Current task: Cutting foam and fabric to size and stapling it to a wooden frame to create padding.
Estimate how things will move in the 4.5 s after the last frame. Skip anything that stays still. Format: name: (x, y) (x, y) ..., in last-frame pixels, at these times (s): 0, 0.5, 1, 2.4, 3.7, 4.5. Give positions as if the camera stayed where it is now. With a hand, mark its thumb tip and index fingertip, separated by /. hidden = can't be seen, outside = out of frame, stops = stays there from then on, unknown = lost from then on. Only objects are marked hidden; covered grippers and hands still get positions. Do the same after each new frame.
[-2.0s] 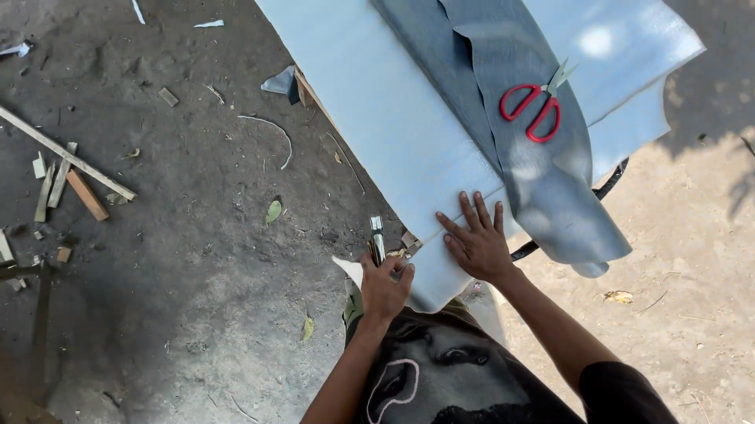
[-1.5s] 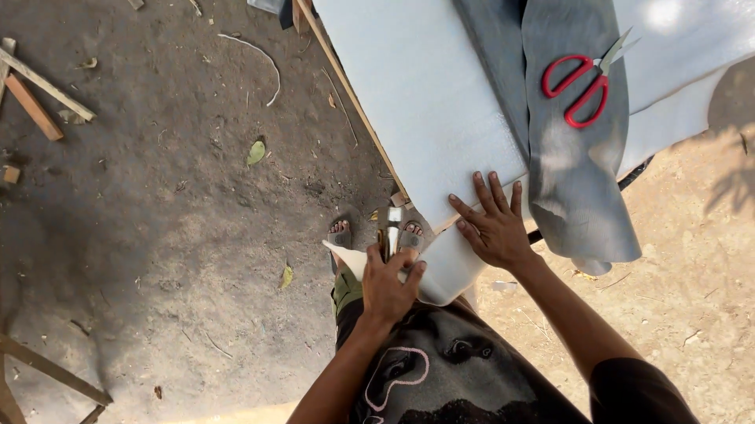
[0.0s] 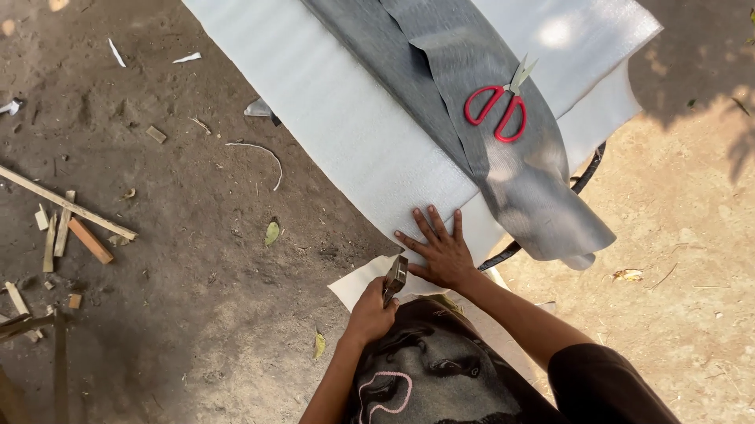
metal staple gun: (395, 278) (397, 269) (398, 267) (400, 263) (329, 237) (273, 201)
left hand: (396, 298)/(389, 282) (394, 286)/(388, 275) (394, 285)/(389, 277) (392, 275)/(389, 271) (321, 259)/(323, 244) (278, 212)/(275, 212)
right hand: (404, 267)/(395, 234) (409, 264)/(394, 234) (410, 262)/(394, 232) (414, 255)/(396, 226) (351, 199)/(337, 173) (323, 152)/(319, 164)

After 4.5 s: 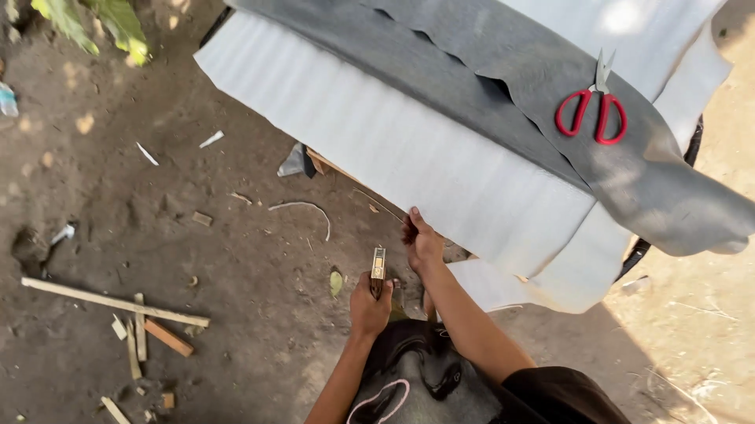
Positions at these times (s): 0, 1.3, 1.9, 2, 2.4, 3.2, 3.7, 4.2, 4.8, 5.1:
metal staple gun: (377, 270) (395, 217) (360, 241) (335, 261) (255, 275) (228, 157) (265, 141) (275, 138) stops
left hand: (388, 281)/(382, 280) (394, 235)/(390, 233) (364, 260)/(364, 254) (339, 275)/(337, 269) (263, 289)/(263, 286) (239, 165)/(232, 166) (261, 155)/(261, 152) (276, 151)/(274, 152) stops
right hand: (411, 207)/(408, 219) (408, 198)/(413, 224) (405, 200)/(409, 215) (387, 195)/(390, 200) (300, 134)/(301, 152) (295, 128)/(300, 132) (292, 123)/(297, 136) (290, 120)/(294, 133) (296, 123)/(299, 140) (294, 120)/(298, 140)

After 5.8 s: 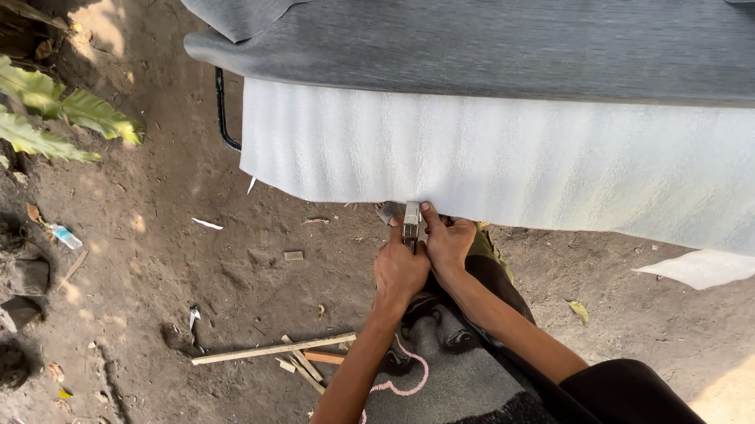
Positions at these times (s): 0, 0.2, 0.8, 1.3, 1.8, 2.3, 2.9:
metal staple gun: (410, 225) (411, 222) (384, 254) (269, 244) (284, 188) (252, 210) (308, 208)
left hand: (426, 246)/(413, 240) (422, 242)/(411, 233) (400, 276)/(394, 264) (293, 235)/(288, 237) (300, 183)/(290, 184) (272, 214)/(278, 222) (319, 229)/(313, 220)
right hand: (421, 207)/(428, 230) (422, 205)/(427, 226) (412, 221)/(414, 222) (302, 194)/(316, 195) (316, 191)/(325, 197) (317, 189)/(328, 199) (325, 193)/(333, 212)

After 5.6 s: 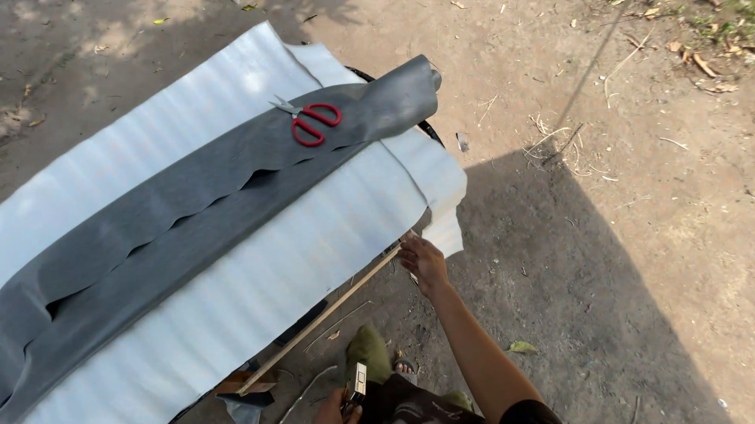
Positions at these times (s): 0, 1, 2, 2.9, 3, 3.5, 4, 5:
metal staple gun: (355, 387) (406, 262) (444, 260) (452, 253) (447, 245) (413, 220) (411, 221) (418, 225)
left hand: (361, 404)/(349, 391) (421, 259)/(391, 269) (465, 254)/(443, 249) (473, 234)/(457, 233) (464, 228)/(452, 227) (422, 193)/(418, 207) (423, 194)/(422, 200) (412, 203)/(415, 209)
right hand: (408, 237)/(406, 239) (422, 141)/(422, 125) (414, 198)/(415, 221) (412, 194)/(416, 198) (414, 199)/(416, 202) (409, 203)/(409, 204) (403, 201)/(403, 201) (440, 189)/(431, 186)

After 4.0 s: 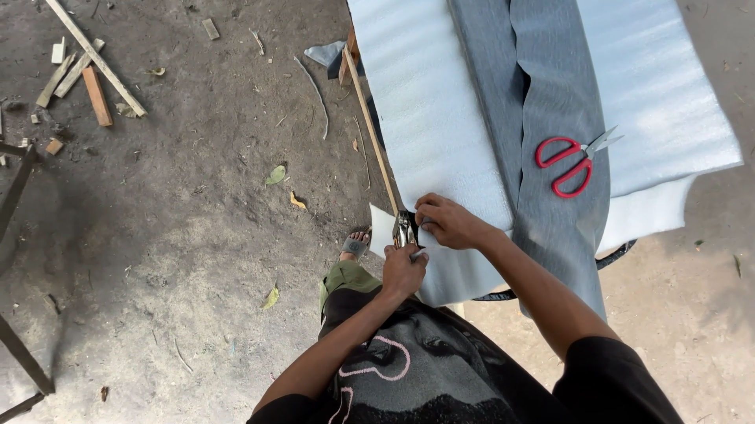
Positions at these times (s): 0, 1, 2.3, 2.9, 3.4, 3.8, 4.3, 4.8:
metal staple gun: (405, 232) (397, 237) (395, 257) (405, 251) (393, 245) (409, 252) (389, 241) (389, 239)
left hand: (426, 256)/(421, 254) (422, 240)/(416, 244) (393, 271)/(391, 255) (399, 264)/(392, 257) (401, 264)/(390, 241) (428, 276)/(425, 258) (410, 268)/(404, 272) (410, 258)/(408, 262)
right hand: (423, 226)/(423, 225) (422, 275)/(429, 266) (428, 247)/(433, 262) (428, 246)/(430, 263) (429, 256)/(431, 264) (429, 282)/(431, 275) (430, 254)/(439, 225) (416, 257)/(430, 225)

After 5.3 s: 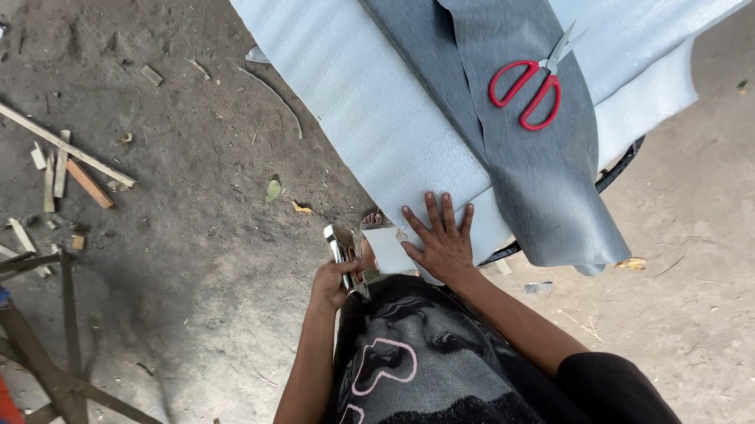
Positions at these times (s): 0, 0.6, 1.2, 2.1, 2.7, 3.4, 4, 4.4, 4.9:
metal staple gun: (346, 258) (395, 257) (401, 250) (359, 273) (343, 269) (456, 294) (468, 285) (457, 304) (425, 281)
left hand: (358, 263)/(350, 258) (399, 273)/(386, 262) (402, 267)/(393, 257) (368, 293)/(365, 295) (355, 285)/(348, 283) (466, 309)/(456, 298) (483, 301)/(474, 303) (469, 323)/(461, 317) (433, 297)/(421, 294)
right hand: (401, 241)/(401, 208) (406, 237)/(404, 207) (409, 241)/(404, 206) (450, 281)/(446, 275) (442, 269)/(437, 266) (438, 272)/(438, 269) (432, 274)/(437, 271) (441, 283)/(433, 268) (439, 267)/(440, 271)

